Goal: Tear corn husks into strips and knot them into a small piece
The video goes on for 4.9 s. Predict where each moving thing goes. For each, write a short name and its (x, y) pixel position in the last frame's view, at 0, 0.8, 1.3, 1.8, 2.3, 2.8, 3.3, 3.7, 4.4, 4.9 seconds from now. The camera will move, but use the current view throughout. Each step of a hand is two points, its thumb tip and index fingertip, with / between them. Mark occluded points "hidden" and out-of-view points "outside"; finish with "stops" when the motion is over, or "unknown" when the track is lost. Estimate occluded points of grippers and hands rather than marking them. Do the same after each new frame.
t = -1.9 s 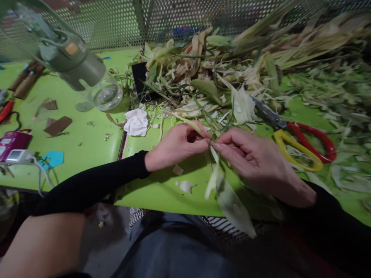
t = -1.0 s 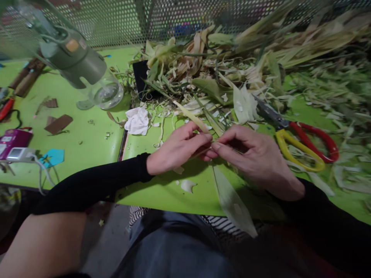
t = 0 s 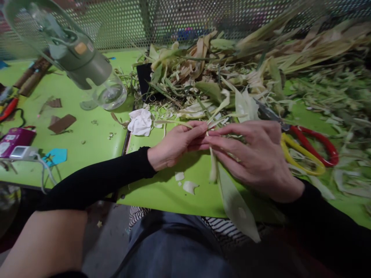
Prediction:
knotted corn husk strips: (208, 134) (212, 136) (219, 133) (210, 135) (212, 138) (212, 136) (215, 139) (217, 133) (208, 142) (210, 137)
left hand: (210, 124)/(209, 129) (220, 133)/(212, 136) (219, 130)/(219, 137) (220, 135)/(214, 133) (221, 144)/(216, 138) (211, 136)/(210, 134) (237, 153)/(222, 150) (221, 131)/(217, 137) (226, 146)/(216, 154) (233, 148)/(220, 157)
right hand: (219, 143)/(207, 141) (214, 155)/(195, 156) (226, 130)/(218, 131) (212, 142)/(209, 143) (213, 133)/(218, 137) (213, 145)/(207, 145) (215, 137)/(218, 138) (219, 135)/(219, 136) (213, 141)/(207, 142) (216, 137)/(211, 140)

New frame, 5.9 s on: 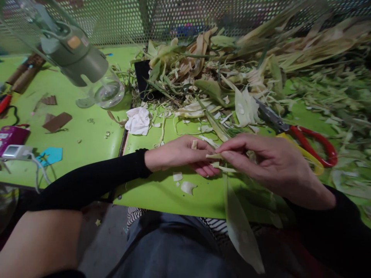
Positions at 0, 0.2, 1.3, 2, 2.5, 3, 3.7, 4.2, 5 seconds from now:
knotted corn husk strips: (216, 154) (215, 152) (219, 155) (219, 154) (221, 154) (217, 157) (217, 155) (220, 134) (222, 129)
left hand: (221, 156)/(220, 162) (222, 156)/(220, 163) (222, 160)/(222, 157) (232, 162)/(217, 158) (225, 156)/(219, 162) (225, 164)/(223, 165) (226, 162)/(221, 163) (220, 136)/(219, 142) (213, 133)/(219, 127)
right hand: (221, 150)/(217, 154) (221, 150)/(211, 152) (227, 151)/(224, 157) (226, 149)/(222, 156) (229, 152)/(227, 157) (220, 152)/(217, 161) (225, 146)/(218, 153) (220, 144)/(224, 150) (203, 136)/(215, 143)

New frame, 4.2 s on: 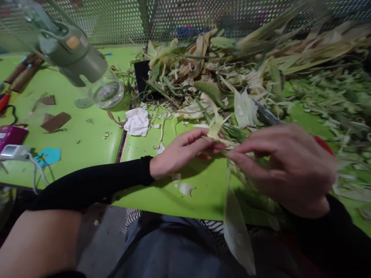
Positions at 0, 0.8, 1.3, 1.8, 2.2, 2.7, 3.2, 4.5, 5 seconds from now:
left hand: (217, 137)/(217, 144) (211, 135)/(217, 128) (220, 142)/(221, 132) (226, 136)/(219, 136) (223, 151)/(216, 138) (229, 138)/(212, 132) (228, 136)/(215, 131) (225, 143)/(219, 153) (224, 143)/(223, 151)
right hand: (218, 146)/(221, 152) (201, 138)/(213, 144) (203, 140)/(218, 146) (206, 148)/(220, 159) (212, 153)/(226, 159) (205, 163)/(217, 169) (211, 140)/(228, 161) unknown

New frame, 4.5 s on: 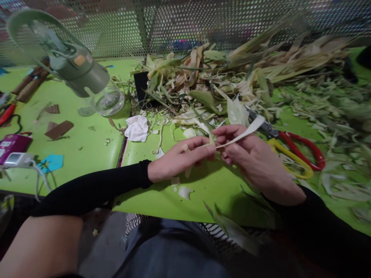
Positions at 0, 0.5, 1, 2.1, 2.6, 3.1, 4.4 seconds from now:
knotted corn husk strips: (213, 142) (213, 144) (215, 141) (223, 140) (204, 129) (199, 118) (212, 124)
broad pale green corn husk leaf: (235, 232) (235, 232) (235, 232) (235, 232) (235, 232) (312, 178) (251, 103)
left hand: (219, 147)/(214, 156) (218, 147)/(218, 154) (219, 143)/(214, 152) (214, 134)/(215, 144) (196, 123)/(195, 129) (196, 113)/(192, 115) (212, 125)/(204, 125)

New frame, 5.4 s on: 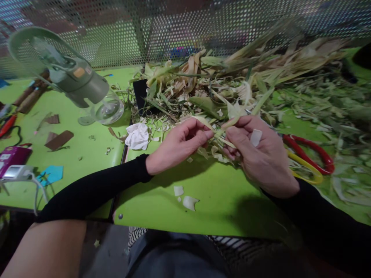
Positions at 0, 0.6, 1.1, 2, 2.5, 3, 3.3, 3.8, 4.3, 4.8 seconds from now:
knotted corn husk strips: (218, 134) (214, 140) (213, 141) (215, 140) (212, 137) (216, 143) (219, 145) (225, 151) (230, 156) (208, 125)
left hand: (227, 131)/(208, 134) (228, 130)/(208, 135) (227, 131)/(210, 134) (231, 147)/(212, 145) (226, 143)/(207, 143) (230, 148)/(215, 149) (228, 148)/(216, 156) (239, 162)/(218, 172) (239, 160)/(222, 169) (212, 126)/(220, 122)
right hand: (224, 126)/(226, 130) (202, 143)/(211, 140) (203, 144)/(214, 142) (216, 130)/(217, 142) (224, 143)/(243, 163) (212, 131)/(207, 138) (220, 139)/(227, 146) (214, 135)/(218, 147) (218, 128)/(204, 139) (214, 133)/(203, 129)

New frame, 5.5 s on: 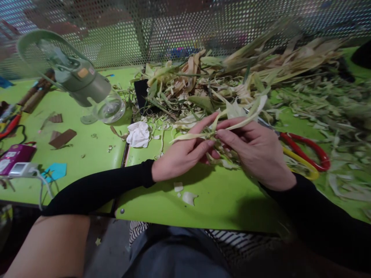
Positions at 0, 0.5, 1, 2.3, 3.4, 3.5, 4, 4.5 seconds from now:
knotted corn husk strips: (212, 134) (215, 134) (217, 133) (211, 124) (209, 126) (209, 130) (209, 139) (215, 141)
left hand: (219, 139)/(219, 117) (232, 139)/(214, 134) (226, 139)/(212, 135) (214, 125)/(211, 119) (217, 130)/(212, 126) (215, 134)/(210, 127) (225, 146)/(211, 144) (213, 145)/(210, 144)
right hand: (214, 129)/(213, 129) (210, 132)/(214, 131) (216, 141)/(218, 132) (196, 142)/(200, 148) (208, 133)/(217, 153) (223, 118)/(217, 133) (212, 131)/(198, 133) (211, 143)/(231, 157)

